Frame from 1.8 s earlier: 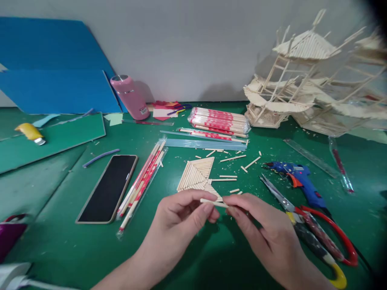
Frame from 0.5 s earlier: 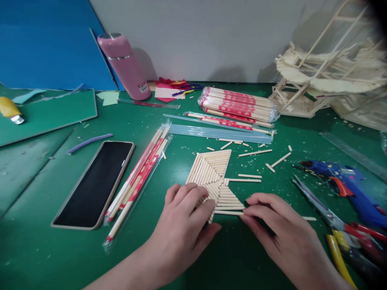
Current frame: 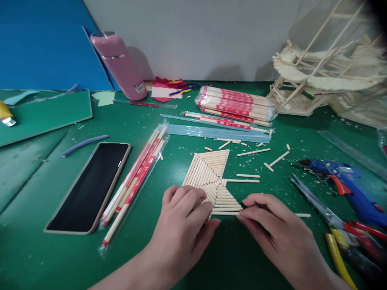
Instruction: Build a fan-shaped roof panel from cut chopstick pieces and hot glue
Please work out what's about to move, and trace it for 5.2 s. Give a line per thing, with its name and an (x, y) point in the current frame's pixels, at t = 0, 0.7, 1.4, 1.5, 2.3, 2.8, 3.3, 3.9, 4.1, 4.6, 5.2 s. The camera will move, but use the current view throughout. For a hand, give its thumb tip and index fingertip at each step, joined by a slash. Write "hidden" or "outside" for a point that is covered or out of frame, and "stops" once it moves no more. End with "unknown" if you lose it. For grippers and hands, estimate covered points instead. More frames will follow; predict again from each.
short cut chopstick piece: (225, 213) (227, 212) (231, 210) (234, 210) (231, 212) (232, 211) (231, 211) (230, 211) stops
left hand: (213, 215)/(217, 211) (212, 210)/(218, 218) (213, 209)/(217, 215) (213, 209)/(217, 216) (214, 211)/(217, 218) (214, 211)/(217, 218) (214, 211)/(216, 218) (213, 213)/(217, 217) (209, 221)/(215, 215) (207, 222)/(212, 214) (207, 219)/(212, 214)
right hand: (248, 216)/(240, 217) (246, 214)/(239, 214) (258, 213)/(248, 209) (261, 213)/(252, 207) (271, 205)/(262, 196) (261, 213)/(251, 208) (255, 213)/(245, 213) stops

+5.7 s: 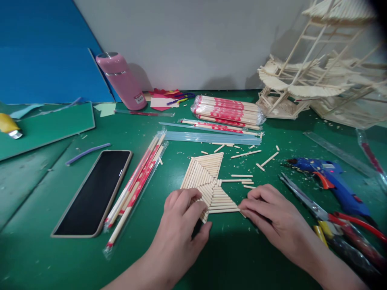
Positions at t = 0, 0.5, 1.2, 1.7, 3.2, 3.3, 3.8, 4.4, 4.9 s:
left hand: (204, 217)/(210, 213) (203, 217)/(209, 214) (205, 216)/(209, 216) (205, 215)/(212, 218) (205, 217)/(211, 220) (206, 217)/(210, 217) (207, 209)/(212, 213) stops

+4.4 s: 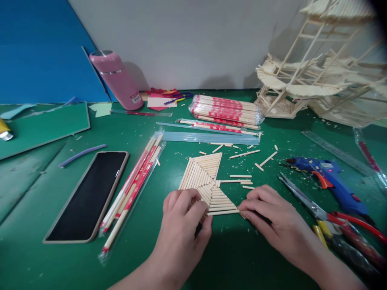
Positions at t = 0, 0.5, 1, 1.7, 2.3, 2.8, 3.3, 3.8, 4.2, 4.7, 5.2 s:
short cut chopstick piece: (223, 212) (223, 211) (223, 211) (224, 211) (224, 211) (224, 211) (224, 210) (225, 210) (225, 210) (225, 211) (243, 217)
left hand: (205, 210)/(211, 214) (206, 210)/(212, 214) (206, 212)/(211, 215) (206, 210)/(214, 217) (202, 222)/(211, 216) (202, 223)/(212, 219) (202, 220)/(212, 218) (204, 211)/(212, 218) (205, 211)/(212, 218) (205, 212)/(212, 219) (239, 223)/(241, 210)
right hand: (245, 212)/(238, 214) (246, 211)/(241, 215) (246, 211)/(241, 215) (245, 210)/(238, 214) (245, 211)/(237, 214) (246, 211)/(239, 214) (245, 210)/(238, 214) (245, 210)/(237, 214) (245, 209)/(237, 213) (245, 210)/(239, 215) (257, 215)/(250, 222)

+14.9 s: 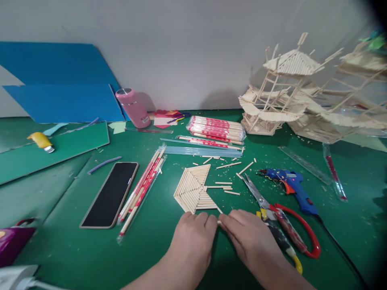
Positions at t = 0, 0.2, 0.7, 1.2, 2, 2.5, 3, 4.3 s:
wooden chopstick: (218, 222) (219, 220) (219, 218) (219, 221) (212, 218) (214, 215) (192, 185) (211, 184)
chopstick offcut: hidden hidden hidden (240, 207) (217, 176) (233, 183) (233, 183) hidden
blue hot glue gun: (291, 182) (291, 182) (291, 182) (291, 182) (291, 182) (291, 182) (311, 174) (254, 204)
left hand: (208, 228)/(214, 233) (208, 227)/(214, 232) (213, 223)/(214, 234) (220, 220)/(225, 236) (216, 216)/(221, 222) (215, 215)/(216, 226) (196, 192)/(195, 185) (231, 181)/(228, 188)
right hand: (224, 223)/(221, 228) (225, 222)/(222, 228) (226, 221)/(224, 228) (241, 212)/(231, 219) (222, 181)/(214, 171) (305, 193)/(313, 185) (309, 191)/(309, 189) (266, 213)/(250, 217)

